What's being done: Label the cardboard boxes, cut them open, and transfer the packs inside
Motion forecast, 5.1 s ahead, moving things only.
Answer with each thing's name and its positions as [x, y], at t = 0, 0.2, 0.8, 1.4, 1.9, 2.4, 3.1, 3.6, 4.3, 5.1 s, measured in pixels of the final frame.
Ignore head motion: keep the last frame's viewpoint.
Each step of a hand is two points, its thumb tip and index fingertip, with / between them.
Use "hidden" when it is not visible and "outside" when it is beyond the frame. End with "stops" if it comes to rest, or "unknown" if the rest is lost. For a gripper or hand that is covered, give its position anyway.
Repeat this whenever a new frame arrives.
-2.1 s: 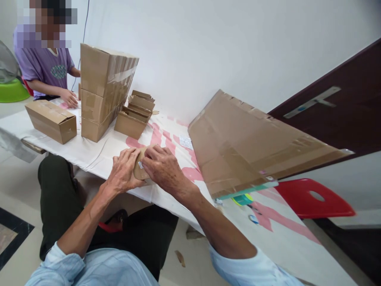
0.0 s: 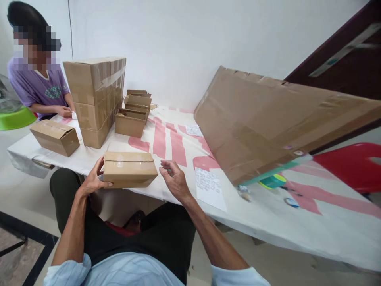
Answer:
small cardboard box: [129, 169] [126, 170] [128, 170] [114, 168] [115, 166] [116, 167] [131, 173] [134, 175] [135, 178] [139, 177]
green utility knife: [175, 173] [175, 173] [175, 173] [175, 173] [175, 173] [175, 173] [171, 171] [156, 160] [139, 162] [148, 163]
left hand: [113, 184]/[106, 154] [110, 181]/[103, 152] [111, 178]/[102, 160] [90, 173]/[87, 156] [90, 171]/[89, 152] [90, 171]/[89, 153] [114, 183]/[111, 161] [118, 186]/[113, 163] [121, 190]/[116, 164] [123, 190]/[119, 165]
right hand: [159, 167]/[159, 163] [156, 172]/[155, 167] [156, 173]/[151, 170] [154, 170]/[149, 167] [141, 170]/[135, 161] [142, 170]/[134, 164] [170, 177]/[171, 174] [159, 162]/[155, 162] [140, 162]/[140, 163] [152, 163]/[156, 165]

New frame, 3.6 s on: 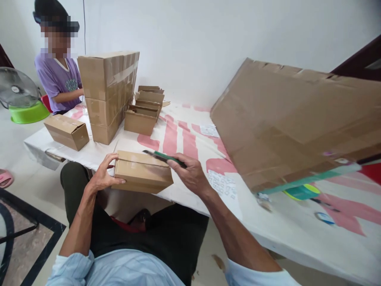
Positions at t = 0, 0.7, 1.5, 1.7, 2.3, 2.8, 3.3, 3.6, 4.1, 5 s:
green utility knife: [166, 158] [148, 159] [157, 161] [171, 164] [175, 172] [177, 174] [179, 177] stops
purple tissue pack: hidden hidden hidden hidden hidden [141, 168] [141, 168] [137, 168] [137, 168] [146, 157]
left hand: [125, 182]/[122, 159] [129, 186]/[125, 160] [131, 186]/[127, 162] [125, 186]/[122, 161] [122, 182]/[119, 148] stops
right hand: [170, 161]/[165, 161] [150, 159]/[149, 161] [163, 162]/[166, 164] [174, 163]/[178, 166] [180, 170]/[176, 168] [152, 180]/[150, 182] [151, 187]/[149, 189] [144, 170]/[144, 170] [147, 169]/[146, 168] [154, 150]/[154, 153]

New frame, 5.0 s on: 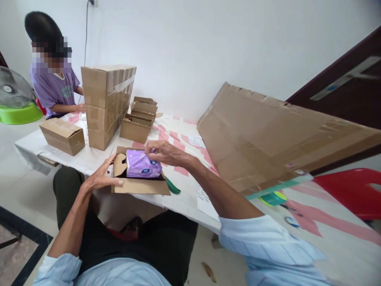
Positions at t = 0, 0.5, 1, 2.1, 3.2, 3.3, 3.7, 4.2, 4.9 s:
small cardboard box: [139, 176] [139, 174] [139, 174] [139, 174] [139, 174] [142, 172] [144, 170] [153, 162] [133, 136]
purple tissue pack: [143, 164] [149, 147] [145, 132] [148, 124] [138, 108] [136, 120] [138, 137] [137, 134] hidden
left hand: [122, 182]/[117, 153] [142, 154]/[140, 136] [143, 139]/[142, 124] [145, 129]/[142, 117] [130, 119]/[131, 103] [127, 126]/[131, 114] [131, 138]/[135, 131] [135, 131]/[136, 124] [134, 152]/[131, 155]
right hand: [150, 157]/[151, 160] [163, 134]/[153, 140] [155, 127]/[147, 130] [161, 122]/[151, 124] [151, 155]/[151, 142] [154, 160]/[154, 156] [160, 162]/[158, 157] [167, 156]/[162, 160] [158, 145]/[156, 144]

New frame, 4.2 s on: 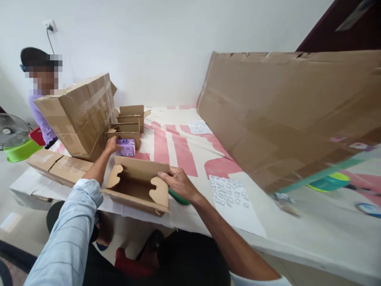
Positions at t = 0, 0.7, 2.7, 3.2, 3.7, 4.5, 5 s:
small cardboard box: [138, 187] [119, 154] [128, 124] [124, 135] stops
small cardboard box: [71, 171] [71, 171] [71, 171] [71, 171] [71, 171] [95, 181] [134, 197]
green utility knife: [179, 197] [179, 197] [171, 180] [169, 179] [168, 191] [169, 190] [175, 194]
left hand: [123, 145]/[122, 136] [126, 169]/[124, 173] [136, 141]/[132, 138] [139, 154]/[136, 146] [88, 169]/[86, 150] [106, 192]/[112, 168] [118, 197]/[114, 157]
right hand: [156, 173]/[154, 175] [148, 157]/[146, 155] [170, 186]/[171, 181] [169, 185]/[171, 182] [171, 196]/[171, 192] stops

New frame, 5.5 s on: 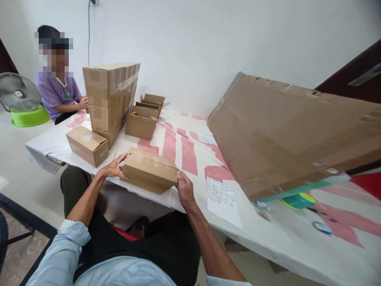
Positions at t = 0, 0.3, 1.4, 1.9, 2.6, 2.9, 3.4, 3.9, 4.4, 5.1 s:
small cardboard box: [150, 171] [151, 167] [155, 170] [155, 170] [143, 163] [134, 160] [132, 159] [134, 159] [135, 159] [139, 161]
left hand: [129, 179]/[135, 153] [135, 183]/[133, 150] [154, 189]/[145, 155] [153, 189]/[144, 156] [142, 177]/[134, 150] [142, 172]/[133, 147] [145, 173]/[134, 146] [145, 173]/[134, 147] [142, 172]/[134, 148] [141, 174]/[133, 149]

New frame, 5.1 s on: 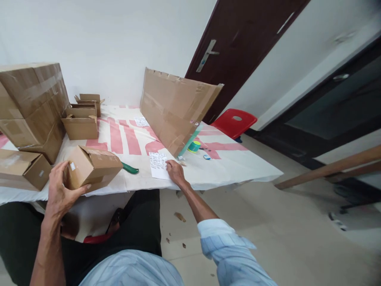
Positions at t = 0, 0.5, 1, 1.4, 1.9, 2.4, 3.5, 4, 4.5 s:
small cardboard box: [93, 168] [92, 169] [98, 171] [85, 174] [89, 180] stops
green utility knife: [130, 168] [130, 168] [130, 168] [129, 170] [129, 171] [128, 172] [78, 170] [72, 171] [89, 170]
left hand: [87, 183]/[71, 162] [87, 183]/[70, 162] [92, 189]/[74, 165] [93, 193]/[75, 167] [77, 202]/[59, 175] [76, 201]/[58, 186] [75, 198]/[66, 182] [75, 197]/[66, 183] [71, 193]/[63, 176]
right hand: [167, 164]/[165, 164] [172, 158]/[171, 164] [158, 157]/[159, 156] [91, 162]/[83, 163] [112, 169]/[110, 167] [132, 177]/[133, 176] [78, 169]/[83, 172] [72, 169]/[80, 168] unknown

